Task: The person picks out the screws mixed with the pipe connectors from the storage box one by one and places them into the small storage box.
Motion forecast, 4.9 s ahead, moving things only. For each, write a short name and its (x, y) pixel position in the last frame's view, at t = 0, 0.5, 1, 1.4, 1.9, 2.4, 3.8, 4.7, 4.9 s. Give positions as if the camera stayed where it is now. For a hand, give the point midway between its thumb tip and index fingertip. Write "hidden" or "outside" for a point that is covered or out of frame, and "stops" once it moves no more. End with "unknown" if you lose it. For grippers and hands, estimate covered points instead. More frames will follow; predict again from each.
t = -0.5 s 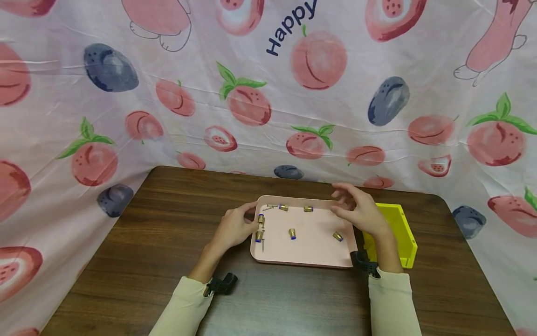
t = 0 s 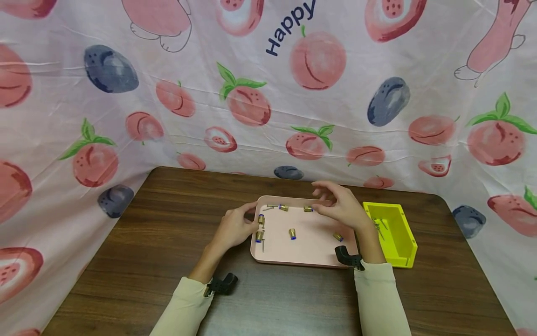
small metal screw: (270, 205) (270, 205) (270, 205) (270, 205) (270, 205) (275, 213) (274, 219) (284, 213) (287, 213)
small metal screw: (268, 209) (268, 209) (268, 209) (268, 209) (268, 209) (269, 216) (265, 225) stops
right hand: (303, 196) (282, 195) (268, 197) (263, 206) (263, 212) (269, 215) (272, 215) (281, 211) (284, 212)

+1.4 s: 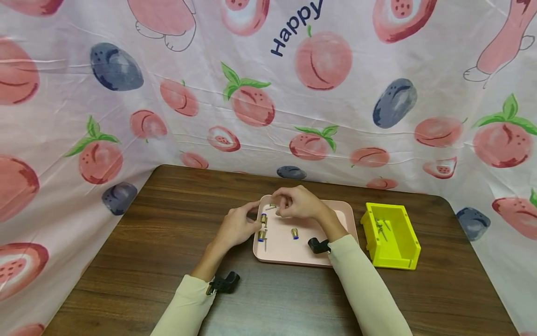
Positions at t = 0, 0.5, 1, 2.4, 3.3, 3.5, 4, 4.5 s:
small metal screw: (273, 205) (273, 205) (278, 213) (277, 218) (287, 213) (290, 213) (299, 212) (309, 213)
small metal screw: (270, 209) (270, 209) (272, 216) (268, 225) stops
right hand: (266, 206) (266, 211) (272, 215) (275, 215) (284, 211) (287, 212) (296, 212) (306, 214)

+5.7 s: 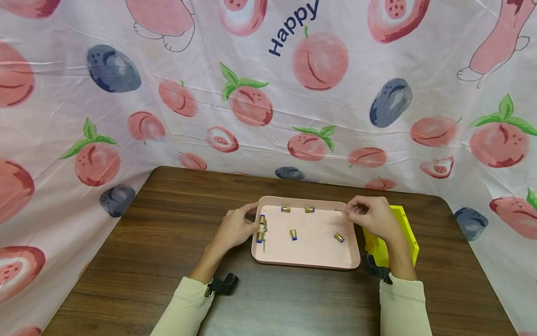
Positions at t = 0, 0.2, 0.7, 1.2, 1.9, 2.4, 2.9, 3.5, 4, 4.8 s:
small metal screw: (341, 210) (346, 210) (365, 210) (382, 211) (388, 213) hidden hidden hidden hidden hidden
right hand: (337, 213) (343, 212) (361, 211) (377, 212) (382, 214) (382, 211) (360, 206) (339, 206) (324, 207) (297, 202)

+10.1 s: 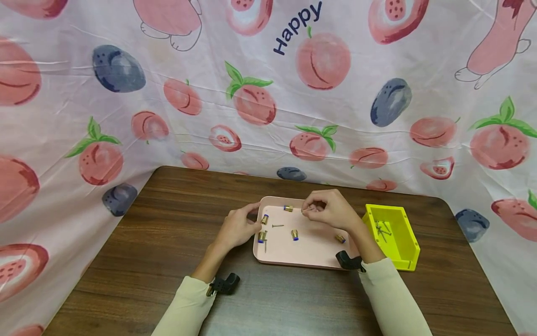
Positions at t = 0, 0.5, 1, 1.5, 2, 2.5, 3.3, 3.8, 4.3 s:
small metal screw: (305, 211) (319, 211) (336, 210) (352, 210) (367, 209) (380, 212) (384, 249) hidden hidden
right hand: (294, 212) (308, 212) (326, 212) (343, 212) (359, 211) (369, 215) (367, 215) (350, 210) (330, 208)

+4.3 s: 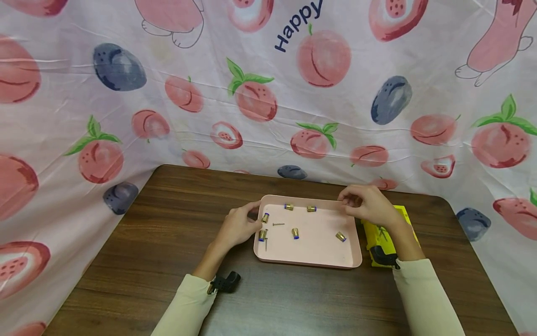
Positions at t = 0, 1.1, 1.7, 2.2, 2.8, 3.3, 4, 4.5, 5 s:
small metal screw: (279, 224) (279, 224) (279, 224) (279, 224) (277, 223) (277, 223) (278, 216) (282, 213) (287, 212)
right hand: (331, 205) (285, 204) (272, 213) (270, 220) (270, 222) (271, 220) (273, 215) (277, 212) (283, 210)

